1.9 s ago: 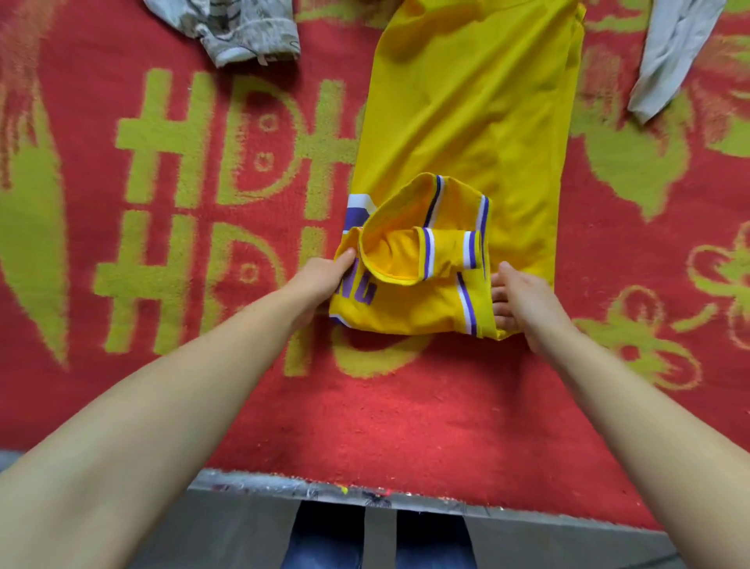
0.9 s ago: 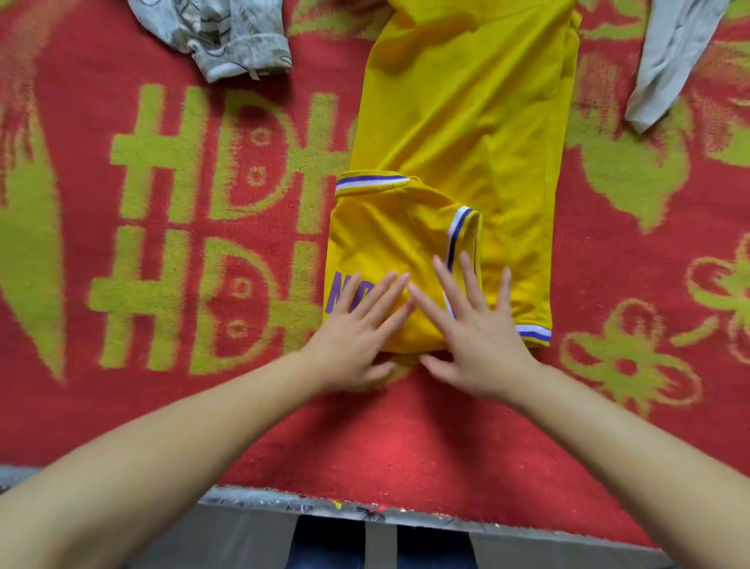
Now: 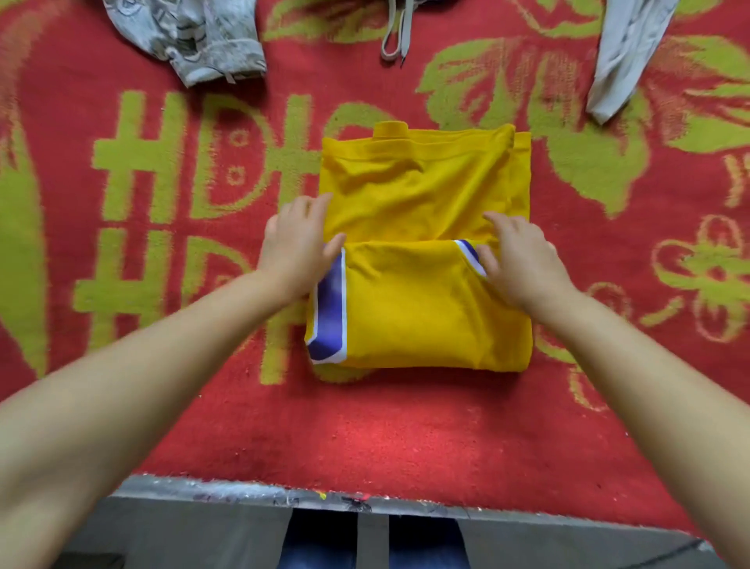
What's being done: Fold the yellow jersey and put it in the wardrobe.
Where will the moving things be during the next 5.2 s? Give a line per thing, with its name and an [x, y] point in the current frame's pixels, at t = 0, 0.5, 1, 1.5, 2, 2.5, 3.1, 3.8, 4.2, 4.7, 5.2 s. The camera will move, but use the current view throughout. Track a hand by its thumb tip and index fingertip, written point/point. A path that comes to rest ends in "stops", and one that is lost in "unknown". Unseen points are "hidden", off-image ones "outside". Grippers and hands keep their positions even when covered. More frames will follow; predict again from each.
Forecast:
yellow jersey: [422, 249] [422, 242] [425, 254] [421, 243] [370, 235] hidden hidden outside outside outside outside
left hand: [343, 236]/[326, 198] [352, 336]/[398, 289] [342, 213]/[339, 209] [381, 299]/[411, 247] [289, 246]/[360, 174] outside unknown
right hand: [478, 249]/[486, 216] [471, 331]/[434, 290] [495, 211]/[484, 202] [452, 301]/[431, 242] [454, 232]/[403, 192] outside unknown

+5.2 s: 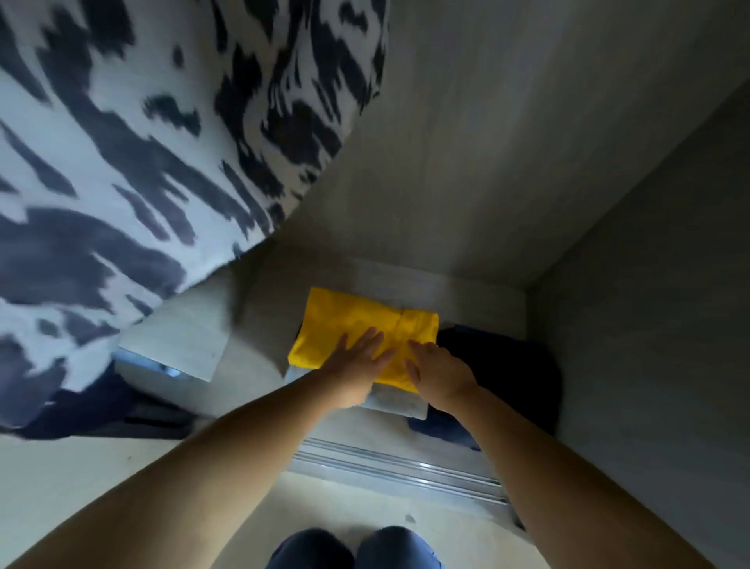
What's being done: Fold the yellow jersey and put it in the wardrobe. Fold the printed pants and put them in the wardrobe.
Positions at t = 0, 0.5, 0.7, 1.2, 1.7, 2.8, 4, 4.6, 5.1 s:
yellow jersey: [366, 332] [383, 313] [383, 313] hidden hidden hidden hidden hidden hidden
left hand: [361, 375]/[390, 343] [569, 349]/[554, 350] outside/[725, 454] unknown
right hand: [405, 357]/[410, 338] [616, 391]/[611, 409] outside unknown

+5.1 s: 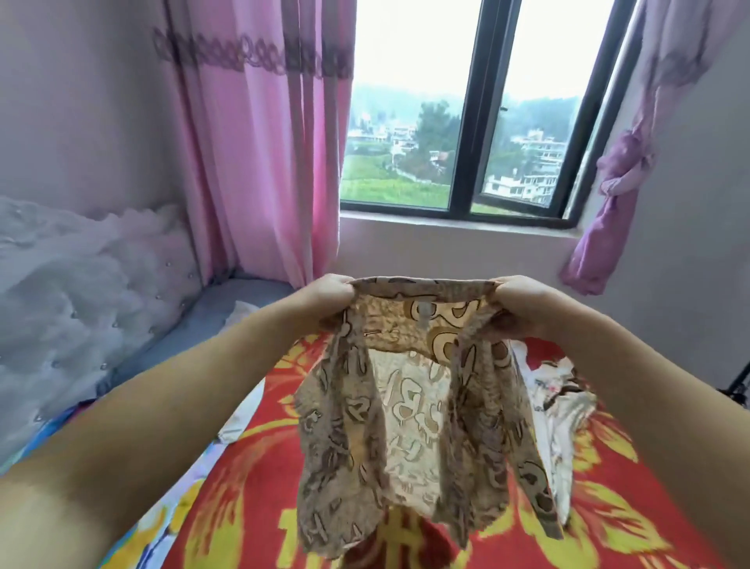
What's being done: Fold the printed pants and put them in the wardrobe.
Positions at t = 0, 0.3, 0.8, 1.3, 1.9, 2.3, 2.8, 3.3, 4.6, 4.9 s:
beige letter-print garment: [416, 411] [413, 399] [412, 379] [375, 419] [390, 405] [372, 395] [353, 396] [359, 387] [353, 480] outside
left hand: [355, 299]/[366, 306] [359, 289]/[365, 289] [350, 235]/[354, 254] [395, 226]/[397, 245] [405, 282]/[433, 235] [384, 259]/[385, 253] [393, 255]/[392, 255] [337, 278]/[340, 255] [240, 487]/[241, 480] outside
right hand: [487, 312]/[467, 307] [463, 303]/[464, 299] [483, 238]/[482, 258] [398, 246]/[386, 277] [430, 287]/[400, 287] [455, 353]/[456, 362] [363, 386]/[385, 380] [451, 348]/[459, 367] [468, 538]/[449, 514] outside

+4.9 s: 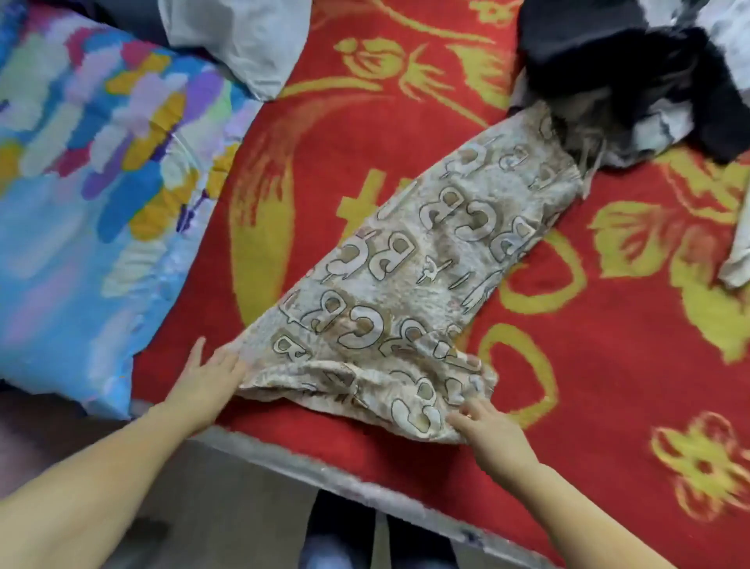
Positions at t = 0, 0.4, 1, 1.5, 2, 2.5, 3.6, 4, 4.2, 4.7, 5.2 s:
beige letter-print garment: [410, 282] [411, 290] [401, 283] [396, 263] [430, 236] [454, 230] [439, 277] [440, 275] [441, 263] [432, 293] [441, 274]
left hand: [205, 397]/[240, 366] [363, 415]/[393, 384] [368, 393]/[381, 391] [269, 329]/[263, 297] [313, 246]/[324, 242] [318, 309]/[363, 281] [389, 285]/[379, 288] [387, 263]/[374, 240] [409, 336]/[417, 287] [366, 337]/[410, 329] [416, 243]/[405, 206]
right hand: [477, 460]/[453, 428] [460, 391]/[456, 365] [455, 349]/[447, 351] [366, 388]/[333, 347] [404, 342]/[395, 329] [380, 340]/[401, 295] [485, 316]/[488, 306] [478, 307]/[487, 295] [417, 351]/[436, 305] [460, 371]/[436, 365] [461, 287]/[474, 244]

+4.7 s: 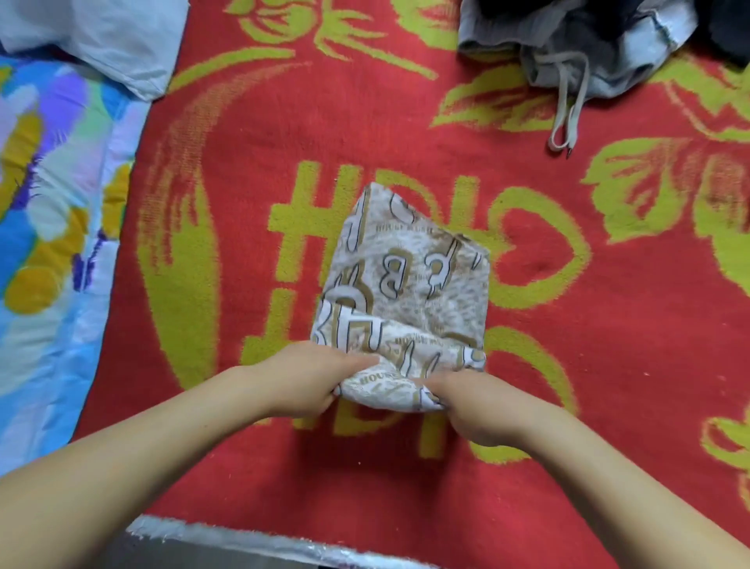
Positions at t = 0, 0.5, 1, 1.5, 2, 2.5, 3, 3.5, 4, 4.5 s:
beige letter-print garment: [401, 305] [407, 279] [408, 264] [196, 178] hidden hidden hidden outside outside outside
left hand: [325, 378]/[381, 355] [368, 245]/[345, 200] [364, 299]/[391, 252] [90, 254]/[107, 89] unknown
right hand: [451, 401]/[421, 395] [435, 290]/[442, 232] [432, 301]/[404, 256] [322, 230]/[164, 105] unknown

